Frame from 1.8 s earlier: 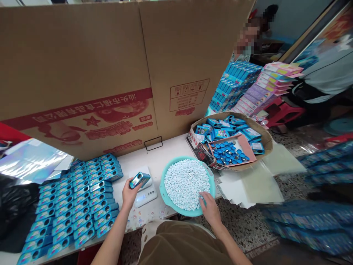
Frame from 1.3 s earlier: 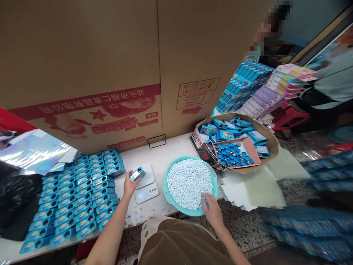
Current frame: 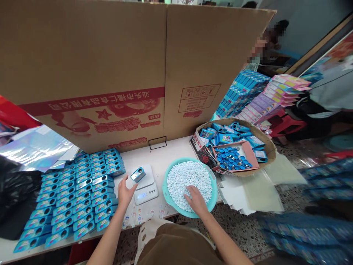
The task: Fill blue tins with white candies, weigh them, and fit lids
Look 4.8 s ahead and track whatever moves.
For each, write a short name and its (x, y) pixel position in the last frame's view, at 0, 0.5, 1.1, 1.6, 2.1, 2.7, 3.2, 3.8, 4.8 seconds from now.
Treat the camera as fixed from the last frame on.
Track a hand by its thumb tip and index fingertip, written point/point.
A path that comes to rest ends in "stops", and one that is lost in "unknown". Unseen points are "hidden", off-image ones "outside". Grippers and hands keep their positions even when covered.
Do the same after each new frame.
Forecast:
left hand: (137, 183)/(129, 175) (133, 197)/(126, 191) (126, 195)/(125, 187) (128, 187)/(128, 179) (128, 184)/(126, 177) (135, 181)/(132, 170) (141, 178)/(140, 166) (138, 178)/(138, 172) (120, 176)/(116, 165)
right hand: (187, 194)/(185, 188) (181, 188)/(178, 187) (174, 184)/(173, 185) (141, 172)/(140, 173) (138, 171)/(139, 170) (170, 194)/(171, 197) (173, 201)/(173, 203) (173, 205)/(174, 207) (170, 204)/(171, 206)

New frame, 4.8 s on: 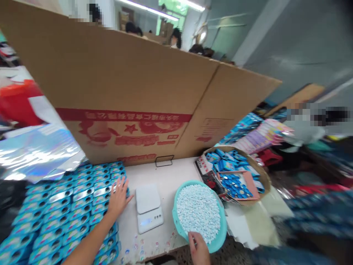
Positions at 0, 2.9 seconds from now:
pink tray of blue lids: (238, 185) (190, 242)
left hand: (132, 193)/(128, 180) (171, 258)/(165, 248)
right hand: (190, 234)/(187, 236) (214, 230)/(209, 234)

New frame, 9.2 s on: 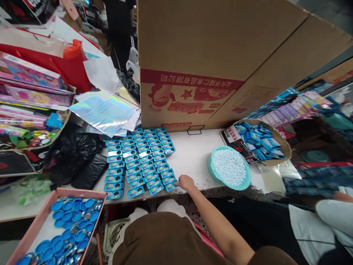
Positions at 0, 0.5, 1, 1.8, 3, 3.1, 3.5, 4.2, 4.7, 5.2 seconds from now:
pink tray of blue lids: hidden hidden (63, 220) (94, 226) (104, 232) (102, 234) (106, 230) (105, 229) (106, 229) (105, 233)
round blue lid: hidden hidden (186, 185) (179, 178) (175, 181) stops
round blue lid: hidden hidden hidden hidden hidden hidden (185, 177) (181, 176) (173, 176) (171, 175)
right hand: (175, 184)/(179, 184) (175, 184)/(180, 186) (182, 181)/(180, 178) (176, 180)/(174, 179) (173, 177)/(178, 179) (177, 172)/(179, 177) (178, 171)/(179, 173) (175, 173)/(177, 175) (171, 176)/(175, 176) (170, 177)/(175, 176)

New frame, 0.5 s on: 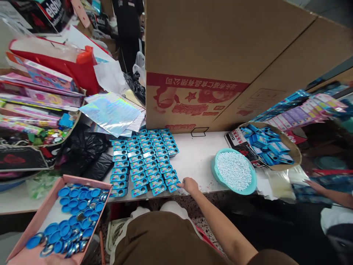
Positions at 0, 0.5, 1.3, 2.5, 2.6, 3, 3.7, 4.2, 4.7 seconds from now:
pink tray of blue lids: hidden (72, 212) (100, 220) (109, 226) (107, 228) (111, 225) (110, 223) (111, 223) (110, 227)
round blue lid: hidden (189, 185) (182, 178) (178, 181) stops
round blue lid: hidden hidden hidden hidden hidden (188, 178) (184, 177) (176, 177) (174, 176)
right hand: (178, 184)/(183, 186) (185, 181)/(183, 179) (179, 180)/(177, 180) (176, 177)/(181, 179) (180, 172)/(182, 178) (181, 172)/(182, 173) (178, 173)/(180, 175) (174, 176)/(178, 176) (173, 177)/(178, 176)

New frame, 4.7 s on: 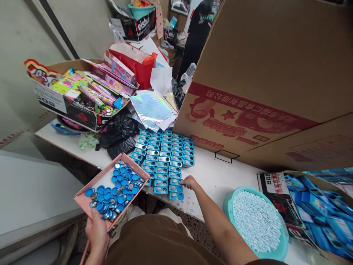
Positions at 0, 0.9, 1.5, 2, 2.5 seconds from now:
pink tray of blue lids: (114, 191) (122, 186) (118, 190) (118, 187) (123, 186)
left hand: (96, 209)/(100, 208) (105, 201)/(110, 199) (101, 206)/(105, 204) (101, 205)/(106, 203) (108, 202)/(109, 201)
right hand: (178, 183)/(183, 184) (181, 176)/(181, 175) (176, 176)/(181, 174) (182, 171)/(184, 177) (183, 169)/(184, 171)

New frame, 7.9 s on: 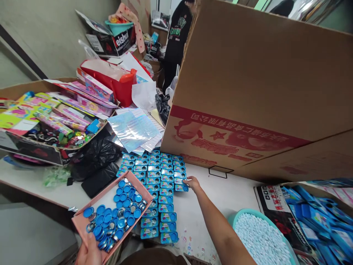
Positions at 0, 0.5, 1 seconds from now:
pink tray of blue lids: (113, 215) (120, 211) (129, 211)
left hand: (93, 232)/(95, 231) (95, 229)/(98, 224) (107, 222)/(107, 217)
right hand: (183, 181)/(187, 180) (182, 179)/(184, 176) (151, 204)/(150, 203)

